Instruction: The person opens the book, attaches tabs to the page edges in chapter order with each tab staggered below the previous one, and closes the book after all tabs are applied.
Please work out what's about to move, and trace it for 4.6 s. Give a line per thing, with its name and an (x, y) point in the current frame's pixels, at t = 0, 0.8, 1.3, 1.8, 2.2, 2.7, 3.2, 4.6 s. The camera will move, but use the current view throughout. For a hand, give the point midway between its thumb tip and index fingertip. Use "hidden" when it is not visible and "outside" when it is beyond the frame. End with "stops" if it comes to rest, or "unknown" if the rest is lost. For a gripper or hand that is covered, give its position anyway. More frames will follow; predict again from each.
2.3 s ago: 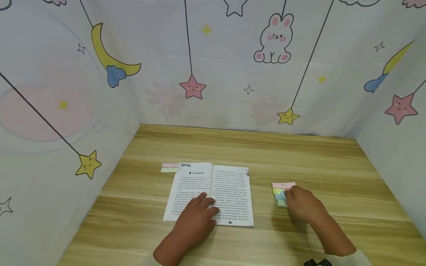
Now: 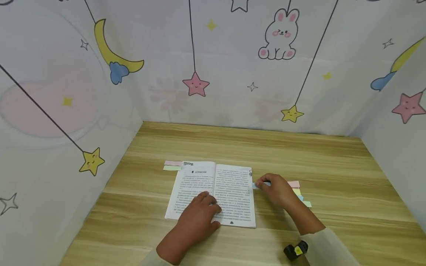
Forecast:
blue sticky tab: (260, 185) (258, 176) (259, 176) (259, 176) (259, 176) (259, 176) hidden (260, 176)
right hand: (252, 182) (249, 174) (248, 176) (248, 176) (248, 176) (248, 177) (249, 175) (263, 207)

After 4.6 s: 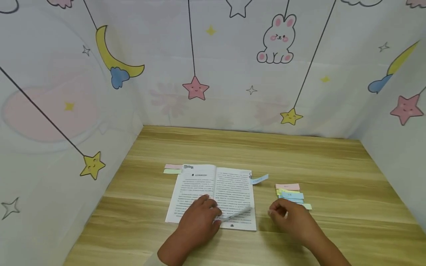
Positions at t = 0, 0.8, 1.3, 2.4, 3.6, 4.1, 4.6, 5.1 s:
blue sticky tab: (260, 179) (210, 157) (174, 175) stops
left hand: (216, 215) (205, 189) (204, 206) (219, 221) (208, 211) (214, 216) (217, 219) (204, 190)
right hand: (264, 210) (246, 227) (245, 227) (246, 220) (244, 219) (245, 222) (242, 213) (240, 223)

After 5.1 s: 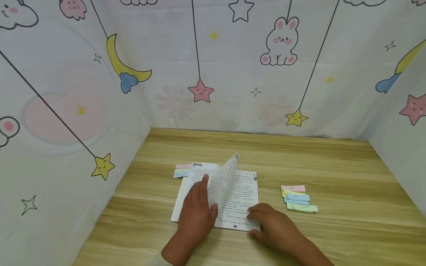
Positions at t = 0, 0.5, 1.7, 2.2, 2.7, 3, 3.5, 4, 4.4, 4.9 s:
left hand: (209, 190) (216, 215) (213, 191) (211, 202) (217, 215) unknown
right hand: (245, 223) (247, 223) (243, 220) (244, 224) (244, 224) (244, 224) (279, 189) (281, 190) stops

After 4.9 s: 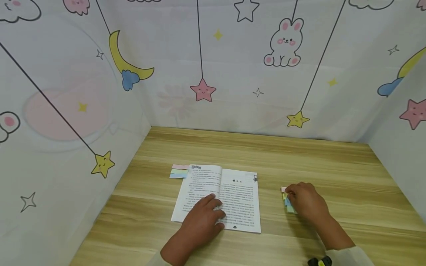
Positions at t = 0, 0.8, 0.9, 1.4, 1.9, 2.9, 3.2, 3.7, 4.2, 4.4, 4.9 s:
right hand: (282, 194) (308, 195) (304, 197) (300, 199) (301, 197) (288, 198) (288, 197) (295, 190) stops

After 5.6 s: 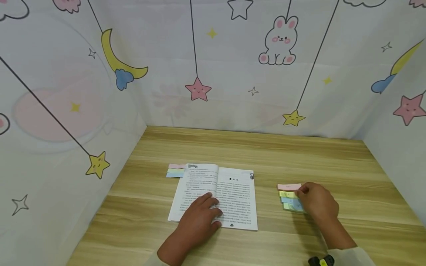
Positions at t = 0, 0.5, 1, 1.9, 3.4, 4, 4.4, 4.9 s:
yellow sticky tab: (288, 194) (288, 194) (288, 194) (289, 195) (288, 194) (288, 194) (291, 193) (274, 187)
right hand: (293, 191) (291, 193) (290, 191) (294, 191) (291, 185) (289, 186) (291, 182) (271, 180)

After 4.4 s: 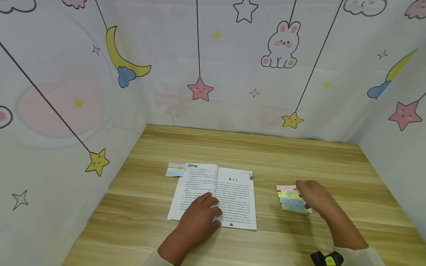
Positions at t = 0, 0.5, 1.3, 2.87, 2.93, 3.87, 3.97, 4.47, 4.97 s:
yellow sticky tab: (290, 194) (273, 187) (259, 185) (260, 185) (260, 185) (259, 186) (259, 186) (263, 185) (262, 178)
right hand: (290, 183) (271, 181) (253, 183) (249, 184) (249, 185) (250, 183) (250, 185) (263, 181) (258, 223)

